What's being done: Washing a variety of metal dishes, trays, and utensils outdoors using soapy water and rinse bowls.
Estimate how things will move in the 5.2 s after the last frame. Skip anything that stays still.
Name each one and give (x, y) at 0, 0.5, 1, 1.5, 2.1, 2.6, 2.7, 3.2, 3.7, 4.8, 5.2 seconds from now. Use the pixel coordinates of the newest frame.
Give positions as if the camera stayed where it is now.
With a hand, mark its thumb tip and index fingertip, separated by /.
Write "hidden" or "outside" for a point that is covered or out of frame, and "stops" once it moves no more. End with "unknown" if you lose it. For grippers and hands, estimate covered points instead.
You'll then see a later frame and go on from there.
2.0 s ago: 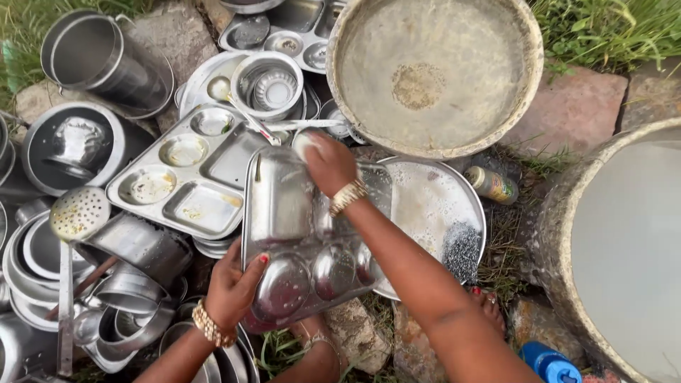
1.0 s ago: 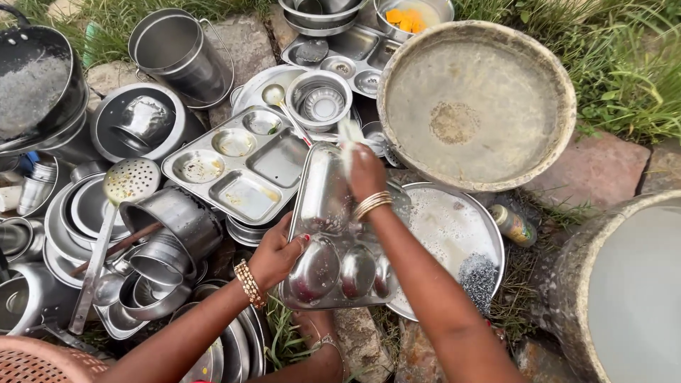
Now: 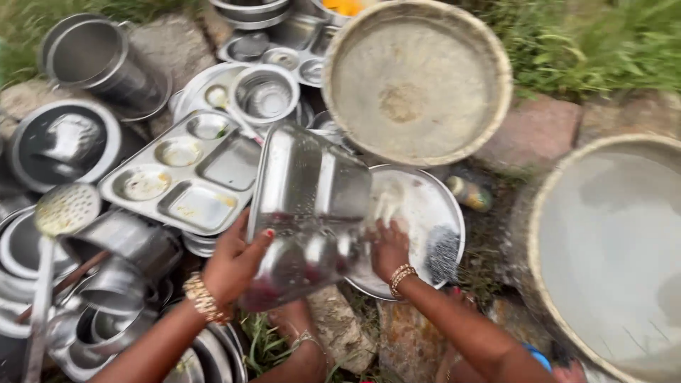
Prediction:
steel compartment tray: (309, 213) (605, 202) outside (612, 236) (639, 278) (633, 264) (636, 259) outside (628, 145) outside (639, 286)
whitish scrubbing cloth: (387, 202) (440, 213) (550, 235) stops
left hand: (271, 234)/(266, 210) (524, 281)/(559, 277) (562, 235)/(571, 193) (518, 232)/(509, 230) (557, 265)/(551, 228) (593, 329)/(613, 289) (596, 340)/(628, 307) (655, 269)/(675, 264) (559, 120)/(559, 131) (584, 218)/(578, 234) (539, 225)/(530, 222)
right hand: (385, 239)/(376, 225) outside outside (649, 260)/outside outside (621, 246)/(649, 225) outside outside outside/(676, 224) outside outside

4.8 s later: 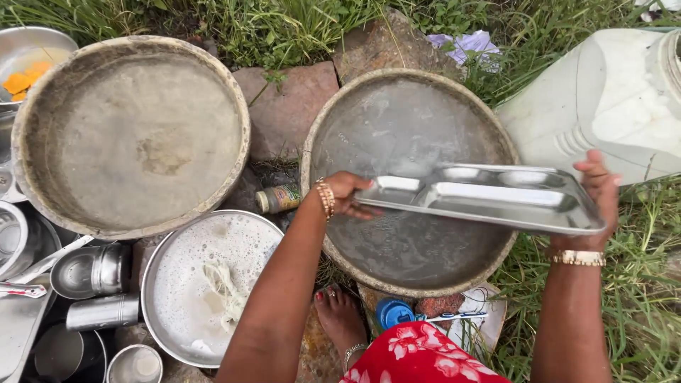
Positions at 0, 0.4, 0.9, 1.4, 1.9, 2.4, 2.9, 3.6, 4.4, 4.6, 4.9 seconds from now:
steel compartment tray: (479, 197) (440, 206) (424, 101) (394, 65) (245, 132) (215, 137) (121, 136) outside (110, 79) (218, 127) (223, 143)
left hand: (369, 179)/(377, 191) (354, 195)/(349, 195) (360, 100)/(356, 80) (266, 94)/(253, 67) (185, 187)/(160, 179) (169, 199)/(160, 195) outside outside (22, 194)/(54, 168) (149, 188)/(166, 188) (180, 200)/(178, 204)
right hand: (630, 184)/(595, 171) (508, 204)/(541, 194) (451, 162)/(459, 150) (470, 124)/(509, 70) (303, 91)/(302, 50) (264, 116)/(278, 100) (247, 119)/(244, 113) (238, 146)/(224, 144) outside (232, 34)/(237, 46) (254, 97)/(260, 68)

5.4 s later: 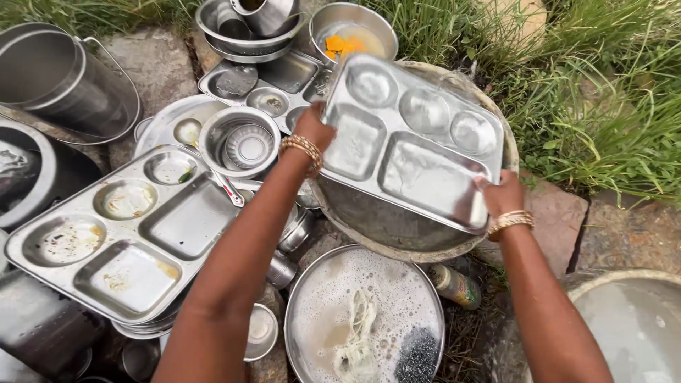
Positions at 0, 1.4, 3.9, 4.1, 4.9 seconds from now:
steel compartment tray: (410, 140) (265, 84) outside outside hidden
steel compartment tray with food stains: (128, 232) (128, 232) (128, 232) (128, 232) (192, 171)
left hand: (333, 127)/(322, 104) (121, 130)/(72, 109) outside outside (176, 196)/(165, 206)
right hand: (473, 176)/(483, 177) (371, 126)/(389, 94) unknown

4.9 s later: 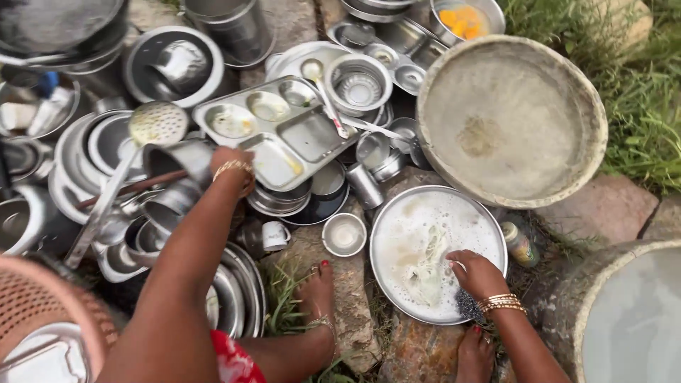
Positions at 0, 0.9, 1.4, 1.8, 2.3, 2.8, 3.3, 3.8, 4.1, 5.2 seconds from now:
steel compartment tray with food stains: (277, 130) (385, 237) (414, 264) (416, 232) (428, 223) (418, 228) (419, 230) (420, 230) (414, 233) (398, 239)
whitish scrubbing cloth: (432, 266) (432, 266) (432, 266) (447, 257) (428, 213) (421, 212) (414, 212) (428, 229) (455, 237) (416, 211)
left hand: (250, 153)/(239, 160) (236, 180)/(224, 145) (306, 213)/(303, 182) (342, 200)/(340, 172) (340, 223)/(335, 183) (330, 227)/(328, 189) (331, 228)/(327, 190) (333, 229)/(330, 195) (333, 231)/(328, 197) (332, 233)/(329, 202)
right hand: (451, 265)/(448, 259) (445, 245)/(438, 234) (432, 318)/(414, 307) (460, 267)/(462, 252) (428, 211)/(440, 199) (428, 222)/(425, 217) (415, 214)/(420, 210) (427, 239)/(427, 228) (445, 247)/(457, 228) (416, 223)/(428, 210)

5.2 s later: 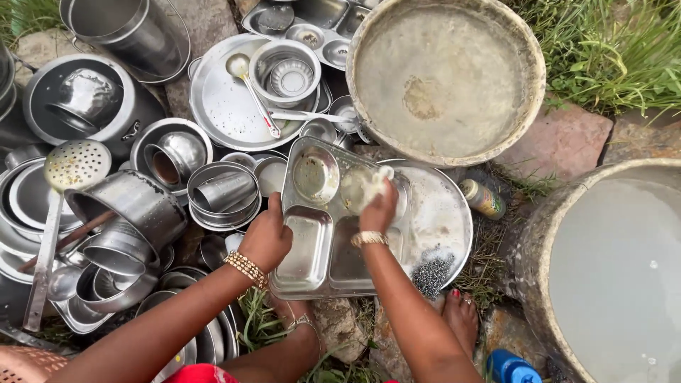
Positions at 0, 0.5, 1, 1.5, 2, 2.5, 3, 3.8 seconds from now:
whitish scrubbing cloth: (375, 183) (358, 207) (340, 182) (430, 201) (328, 150) (299, 152) (301, 161) (333, 207)
right hand: (378, 195)/(387, 179) (360, 214)/(352, 204) (338, 193)/(343, 183) (433, 214)/(431, 202) (315, 155)/(327, 139) (308, 181)/(295, 178) (302, 161)/(304, 152) (345, 198)/(339, 182)

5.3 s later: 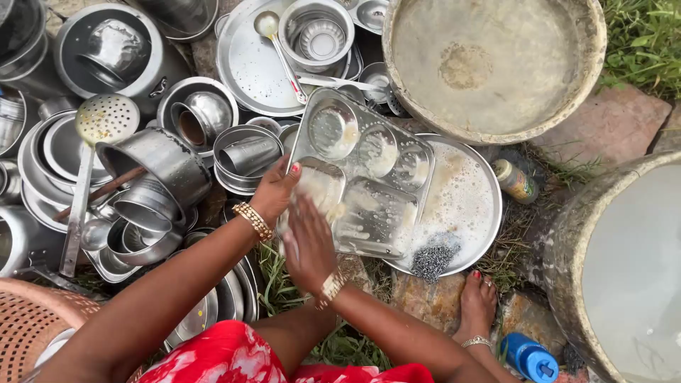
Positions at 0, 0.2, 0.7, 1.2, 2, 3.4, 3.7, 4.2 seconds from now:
steel compartment tray with food stains: (356, 176) (358, 174) (357, 176) (358, 174) (419, 211) (368, 173) (369, 172) (359, 178)
whitish scrubbing cloth: (306, 204) (337, 216) (369, 188) (402, 209) (412, 198) (417, 198) (402, 198) (344, 98)
left hand: (302, 168)/(298, 157) (301, 169)/(302, 158) (301, 192)/(296, 160) (300, 193)/(293, 160) (398, 209)/(415, 196) (314, 156)/(315, 150) (321, 162)/(317, 147) (316, 184)/(306, 159)
right hand: (290, 236)/(294, 199) (335, 253)/(334, 226) (342, 194)/(375, 179) (372, 218)/(393, 201) (419, 204)/(421, 183) (410, 211)/(414, 197) (394, 211)/(405, 195) (340, 129)/(345, 97)

